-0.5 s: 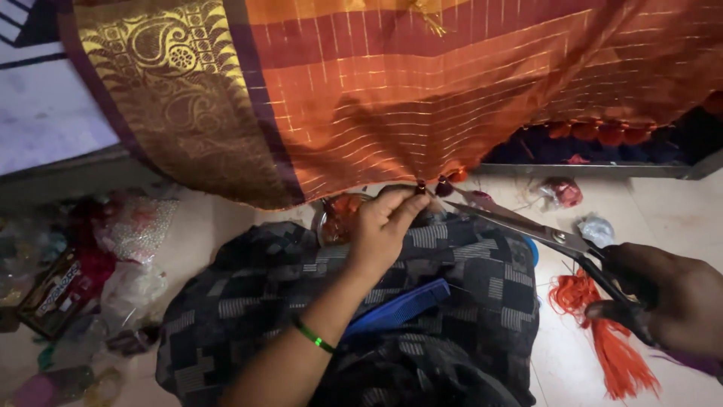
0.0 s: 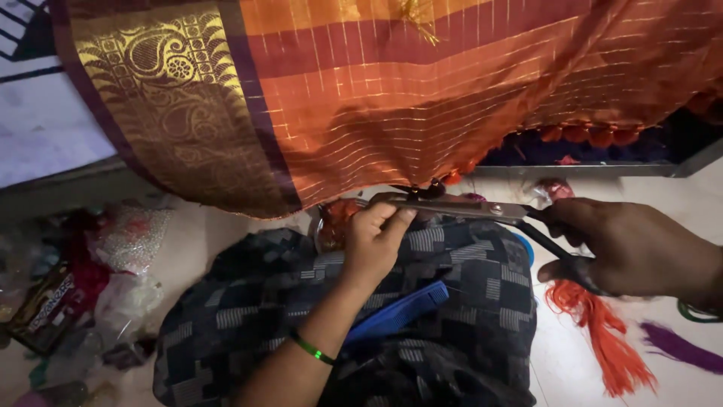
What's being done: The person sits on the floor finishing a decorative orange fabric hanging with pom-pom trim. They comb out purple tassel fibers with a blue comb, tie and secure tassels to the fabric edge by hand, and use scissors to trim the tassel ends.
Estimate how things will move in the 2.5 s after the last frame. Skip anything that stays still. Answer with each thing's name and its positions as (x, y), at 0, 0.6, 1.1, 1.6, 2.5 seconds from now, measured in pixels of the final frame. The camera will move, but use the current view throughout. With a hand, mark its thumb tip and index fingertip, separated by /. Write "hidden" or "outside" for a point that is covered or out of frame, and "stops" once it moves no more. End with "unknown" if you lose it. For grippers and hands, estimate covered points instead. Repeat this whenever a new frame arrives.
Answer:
large metal scissors with black handles: (499, 210) (476, 204) (476, 208) (477, 225) (419, 261)
bunch of dark purple tassel fibers: (412, 210) (414, 214) (411, 214) (399, 225) (370, 232)
left hand: (413, 209)/(417, 209) (414, 206)/(421, 208) (412, 207)/(416, 206) (406, 218)/(407, 216) (363, 220)/(373, 217)
right hand: (543, 281)/(547, 219) (512, 275)/(522, 208) (509, 285)/(522, 230) (516, 293)/(519, 254) (415, 271)/(409, 233)

